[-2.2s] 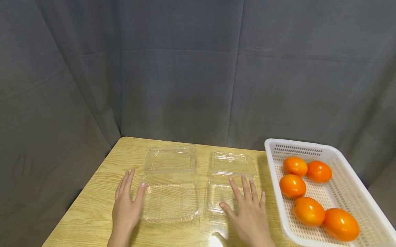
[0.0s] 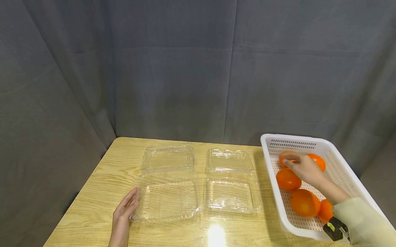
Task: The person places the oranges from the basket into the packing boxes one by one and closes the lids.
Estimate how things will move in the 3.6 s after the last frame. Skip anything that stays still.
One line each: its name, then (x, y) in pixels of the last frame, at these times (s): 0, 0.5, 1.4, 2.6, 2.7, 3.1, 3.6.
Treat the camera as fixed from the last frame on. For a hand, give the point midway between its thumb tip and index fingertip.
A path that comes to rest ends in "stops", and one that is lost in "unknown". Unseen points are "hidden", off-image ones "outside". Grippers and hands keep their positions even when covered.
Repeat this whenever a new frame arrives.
orange: (288, 180) (288, 180) (288, 179) (291, 169) (291, 168) (282, 157) (257, 154)
right hand: (277, 157) (283, 161) (278, 171) (284, 160) (283, 159) (274, 149) (251, 147)

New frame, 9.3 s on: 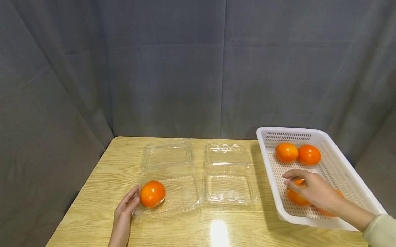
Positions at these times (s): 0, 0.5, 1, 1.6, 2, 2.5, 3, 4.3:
orange: (300, 193) (300, 193) (301, 193) (301, 196) (300, 194) (297, 184) (289, 179) (238, 184)
right hand: (279, 177) (286, 180) (284, 183) (286, 189) (285, 186) (283, 175) (277, 169) (230, 176)

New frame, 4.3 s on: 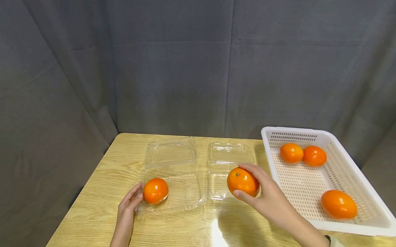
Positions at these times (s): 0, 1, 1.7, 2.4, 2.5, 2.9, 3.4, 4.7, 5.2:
orange: (243, 183) (196, 183) (183, 186) (183, 187) (183, 187) (182, 189) (182, 189) (185, 193) (185, 193)
right hand: (234, 175) (191, 176) (179, 178) (179, 179) (179, 179) (178, 180) (178, 181) (191, 173) (205, 167)

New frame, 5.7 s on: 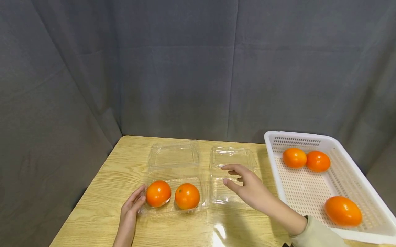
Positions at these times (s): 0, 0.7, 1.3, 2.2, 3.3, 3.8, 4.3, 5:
large orange: (343, 211) (343, 211) (343, 211) (343, 211) hidden (344, 216) (337, 207) (320, 192)
right hand: (221, 171) (258, 162) (286, 165) (317, 179) unknown

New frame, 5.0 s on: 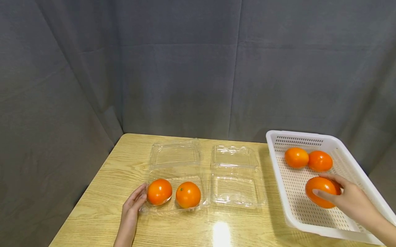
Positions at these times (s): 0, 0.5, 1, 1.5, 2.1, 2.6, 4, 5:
large orange: (323, 192) (312, 188) (294, 187) (269, 183) (235, 185) (213, 186) (182, 171) (176, 177)
right hand: (311, 179) (302, 178) (286, 177) (264, 175) (232, 177) (211, 178) (179, 162) (171, 174)

